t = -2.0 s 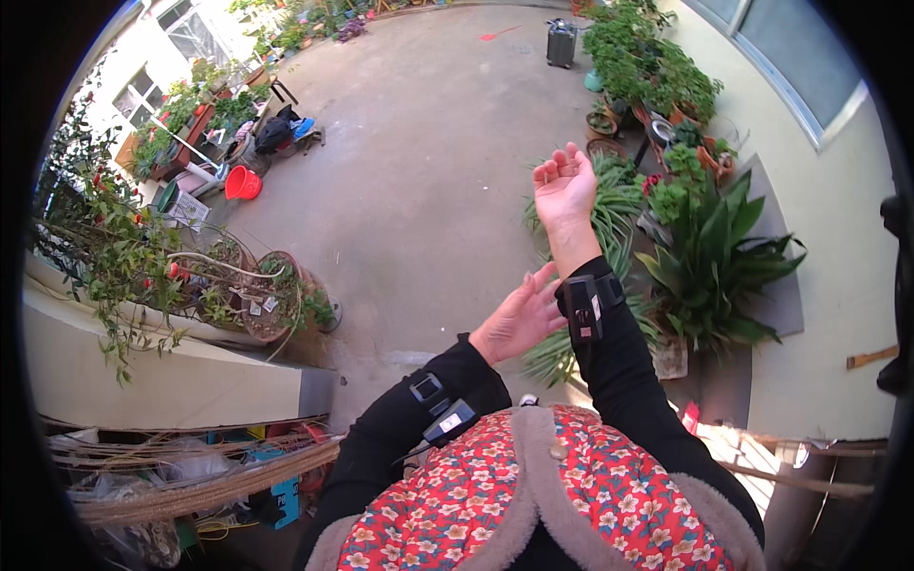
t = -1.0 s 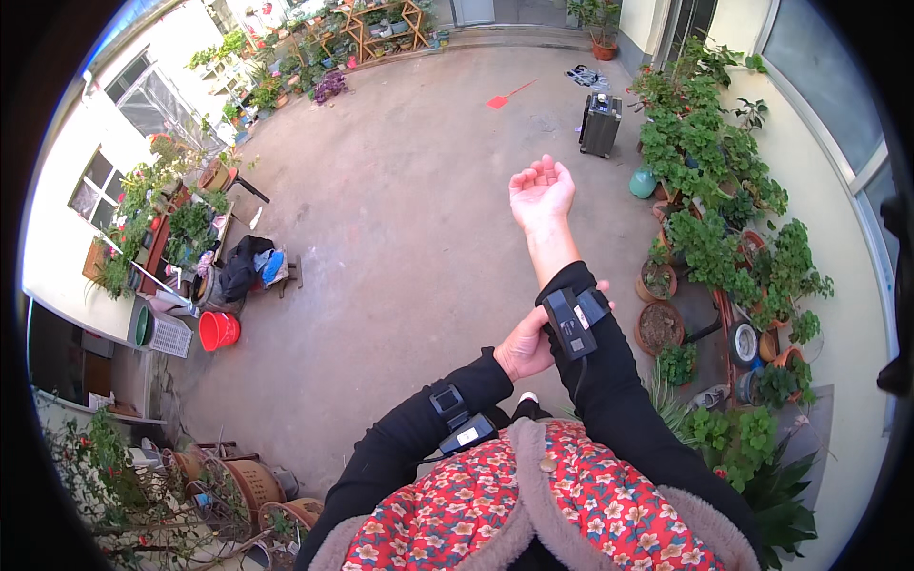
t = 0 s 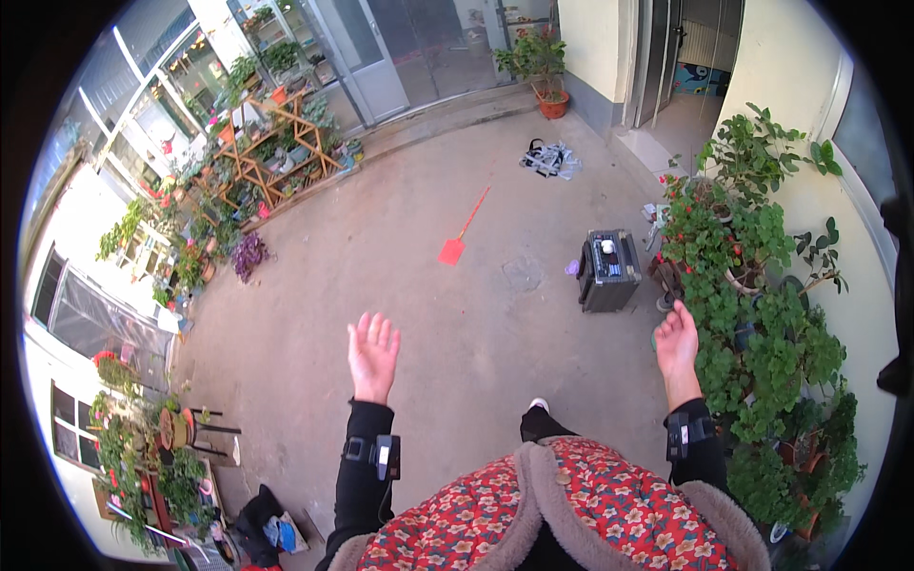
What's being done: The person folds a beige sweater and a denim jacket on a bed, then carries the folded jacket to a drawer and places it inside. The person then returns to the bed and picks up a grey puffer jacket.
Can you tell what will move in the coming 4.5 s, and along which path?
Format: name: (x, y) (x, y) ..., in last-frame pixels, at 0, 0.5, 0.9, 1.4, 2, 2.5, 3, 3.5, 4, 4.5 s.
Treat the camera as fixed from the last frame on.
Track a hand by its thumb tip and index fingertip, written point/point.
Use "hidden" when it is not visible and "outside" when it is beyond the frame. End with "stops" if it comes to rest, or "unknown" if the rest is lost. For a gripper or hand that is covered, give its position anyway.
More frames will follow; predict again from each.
left hand: (349, 328)/(367, 314) (370, 224)/(374, 225) (546, 82)/(551, 86) (620, 72)/(623, 76) (695, 59)/(697, 60) (733, 53)/(735, 54) (763, 69)/(764, 71) (810, 111)/(811, 112) (834, 144)/(835, 146) (851, 166)/(852, 169)
right hand: (682, 306)/(676, 303) (626, 208)/(622, 209) (662, 162)/(658, 162) (693, 83)/(692, 83) (754, 125)/(756, 127) (782, 162)/(784, 166) (802, 169)/(804, 175) (801, 164)/(801, 171) (851, 212)/(850, 221) (879, 236)/(876, 252)

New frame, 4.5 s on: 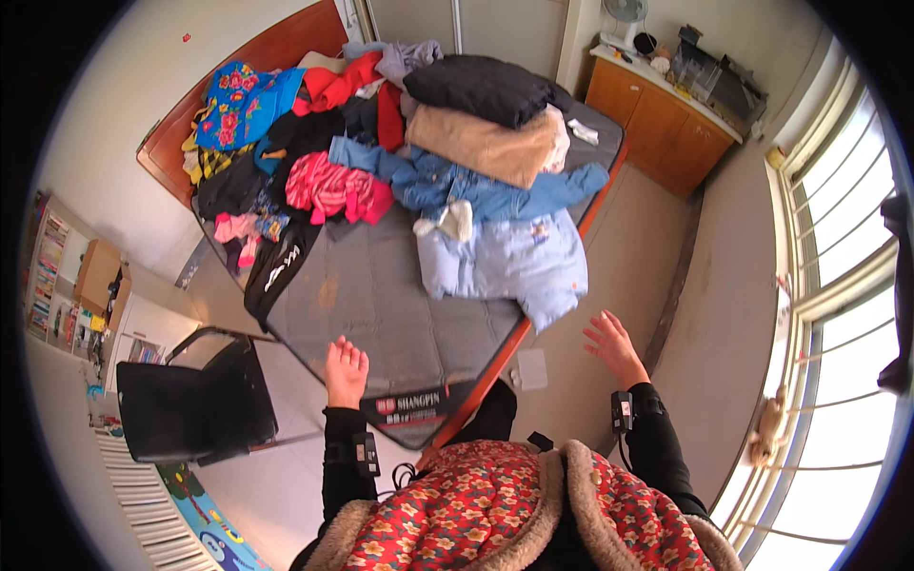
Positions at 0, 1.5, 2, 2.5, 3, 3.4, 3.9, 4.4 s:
folded black garment: (483, 89) (480, 84) (465, 219) (392, 295) (415, 323) (409, 321) (427, 325) (427, 325)
left hand: (330, 344)/(340, 342) (389, 277)/(402, 270) (409, 306)/(399, 290) (331, 420)/(351, 393) (390, 375)/(376, 392) (372, 368)/(371, 376) (367, 394)/(358, 407) (409, 270)/(395, 273)
right hand: (603, 318)/(601, 314) (534, 68)/(524, 70) (511, 147)/(497, 160) (456, 244)/(448, 253) (464, 277)/(459, 255) (424, 252)/(428, 240) (469, 233)/(471, 220) (533, 153)/(548, 158)

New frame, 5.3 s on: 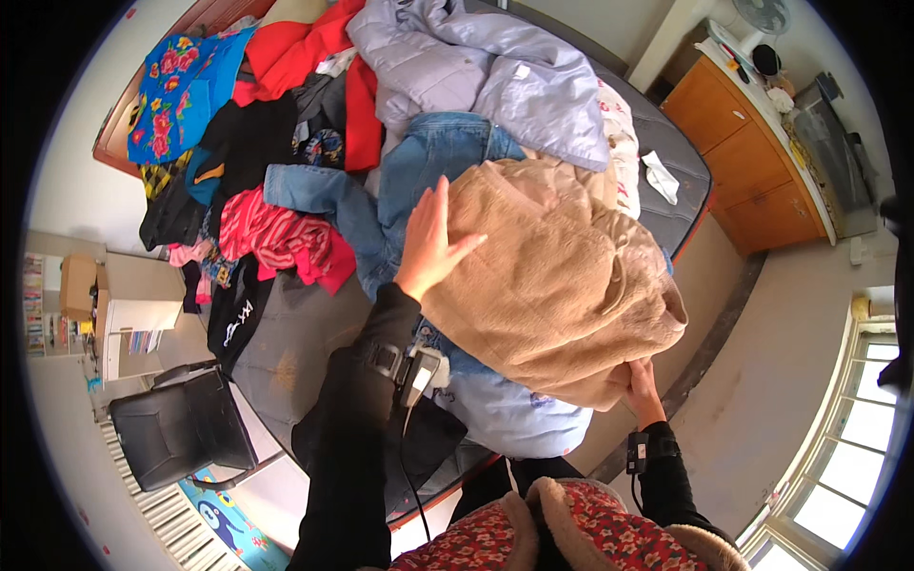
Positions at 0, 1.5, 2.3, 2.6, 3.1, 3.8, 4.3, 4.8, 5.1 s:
beige fleece sweater: (550, 278) (540, 288) (350, 470) (339, 454) stops
denim jacket with fleece collar: (421, 186) (421, 186) (421, 186) (421, 186) (421, 186) (466, 242) (462, 268) (453, 281) (467, 283)
left hand: (479, 240)/(444, 184) (454, 258)/(456, 249) (325, 508)/(327, 500) (331, 494)/(305, 495) (372, 459)/(339, 449) (369, 471)/(332, 454) (436, 385)/(394, 355) (421, 415)/(423, 398) (387, 373)/(413, 370)
right hand: (631, 348)/(632, 334) (679, 322)/(662, 308) (415, 396)/(413, 370) (383, 433)/(364, 415) (381, 431)/(366, 409) (505, 347)/(492, 328) (581, 355)/(562, 322) (572, 366)/(556, 334) (552, 403)/(544, 382)

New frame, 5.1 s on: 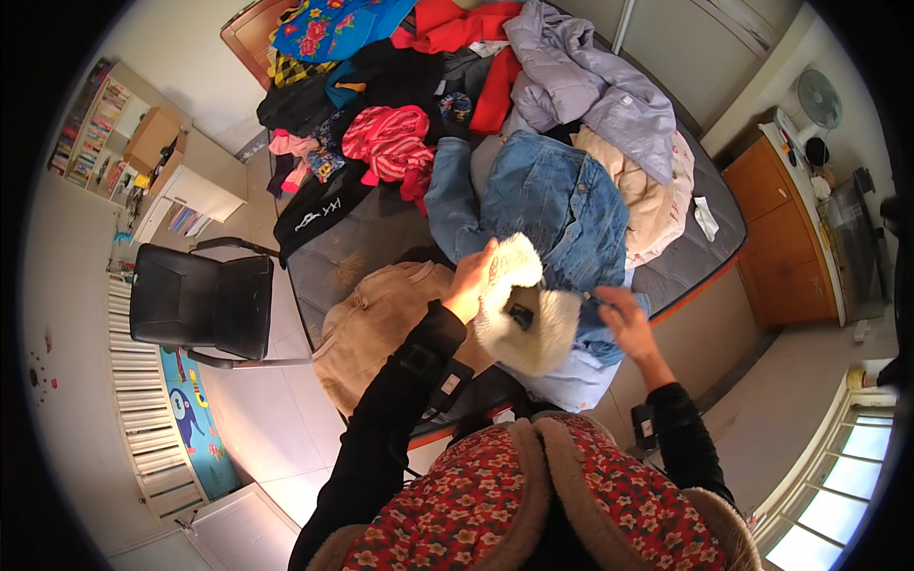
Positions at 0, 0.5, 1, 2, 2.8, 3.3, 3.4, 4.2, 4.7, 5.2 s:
denim jacket with fleece collar: (550, 228) (537, 256) (535, 253) (498, 263) (492, 285) stops
left hand: (493, 242)/(508, 253) (450, 289)/(433, 295) (439, 265)/(420, 274) (355, 329)/(348, 316) (355, 295)/(354, 302) (335, 342)/(334, 336) (334, 336)/(334, 332) (451, 371)/(459, 336) (405, 366)/(410, 351) (404, 370)/(401, 343)
right hand: (603, 312)/(600, 296) (590, 355)/(588, 360) (608, 346)/(601, 346) (664, 262)/(671, 264) (607, 319)/(608, 307) (584, 315)/(581, 302) (570, 318)/(566, 305) (570, 333)/(569, 320) (567, 307)/(584, 297) (570, 321)/(578, 316)

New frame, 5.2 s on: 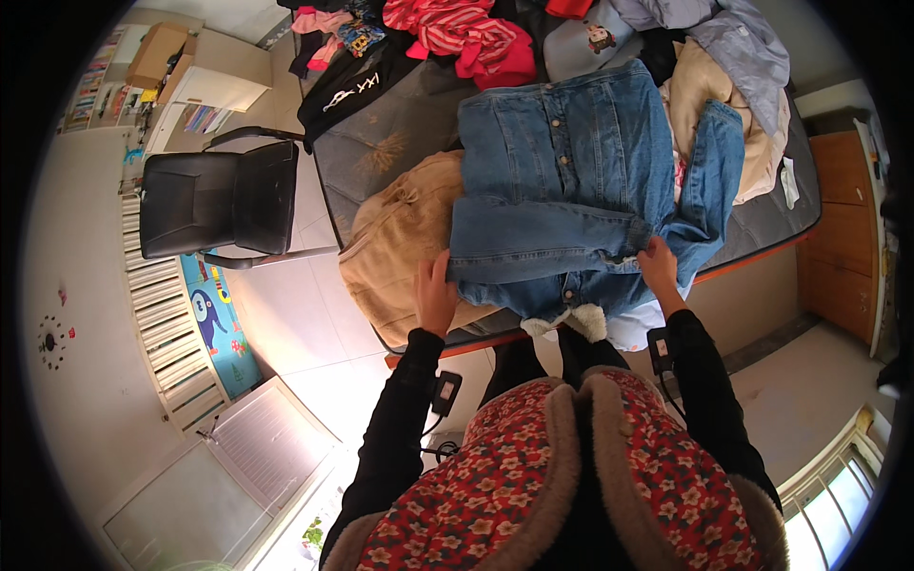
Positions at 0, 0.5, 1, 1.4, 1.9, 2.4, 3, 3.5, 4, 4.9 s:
denim jacket with fleece collar: (563, 196) (554, 193) (541, 196) (553, 191) (555, 189) (555, 198) (561, 192) (602, 232) (578, 177) (568, 129)
left hand: (447, 280)/(447, 249) (451, 296)/(462, 266) (503, 271)/(515, 238) (500, 270)/(510, 236) (468, 282)/(471, 248) (472, 256)/(459, 247) (476, 253)/(451, 228) (493, 287)/(500, 257) (450, 184)/(461, 185) (450, 116)/(447, 106)
right hand: (642, 250)/(650, 245) (698, 240)/(703, 236) (710, 215)/(699, 220) (774, 259)/(773, 251) (647, 298)/(641, 289) (669, 259)/(670, 261) (677, 260)/(682, 248) (741, 307)/(743, 284) (716, 152)/(709, 149) (707, 124)/(701, 121)

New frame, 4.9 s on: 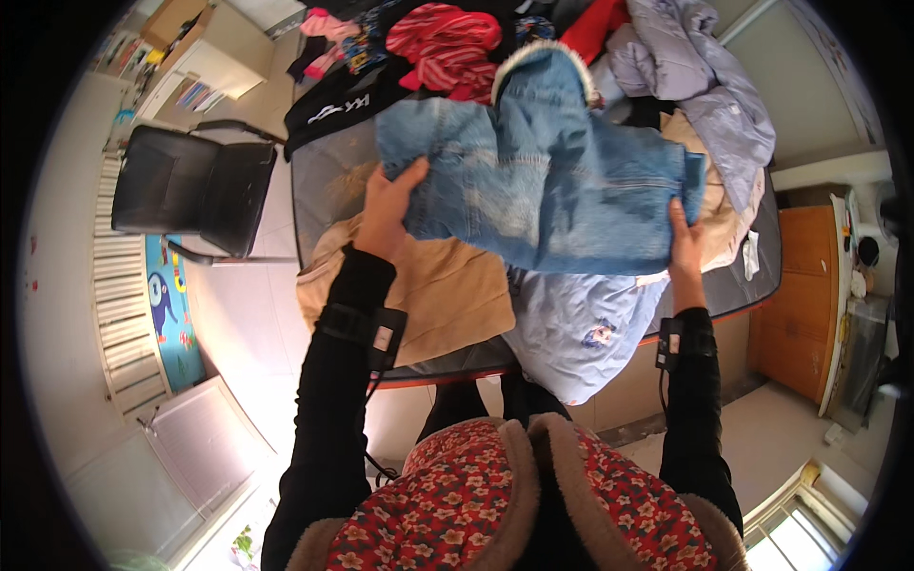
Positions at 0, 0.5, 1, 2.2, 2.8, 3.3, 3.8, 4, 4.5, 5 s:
folded black garment: hidden hidden (473, 174) (473, 174) (473, 174) (473, 174) (473, 174) (473, 174) (477, 173) (411, 207)
beige fleece sweater: (421, 297) (421, 297) (421, 297) (421, 297) (421, 297) (421, 297) (421, 297) (421, 297) (321, 174) (288, 216)
denim jacket with fleece collar: (540, 186) (363, 211) (437, 274) (434, 284) (434, 284) (430, 283) (432, 289) (430, 292) (425, 291) (390, 322)
left hand: (427, 165)/(427, 153) (146, 320)/(163, 294) (337, 321)/(313, 316) (382, 317)/(367, 285) (377, 270)/(361, 244) (328, 311)/(315, 315) (334, 305)/(343, 313) (336, 309)/(343, 314) (324, 311)/(332, 316) (300, 346)/(309, 344)
right hand: (676, 202)/(671, 197) (613, 181)/(609, 167) (535, 260)/(545, 242) (437, 280)/(428, 252) (428, 234)/(422, 210) (502, 239)/(520, 228) (484, 236)/(506, 229) (482, 226)/(504, 226) (475, 224)/(497, 223) (421, 258)/(441, 252)

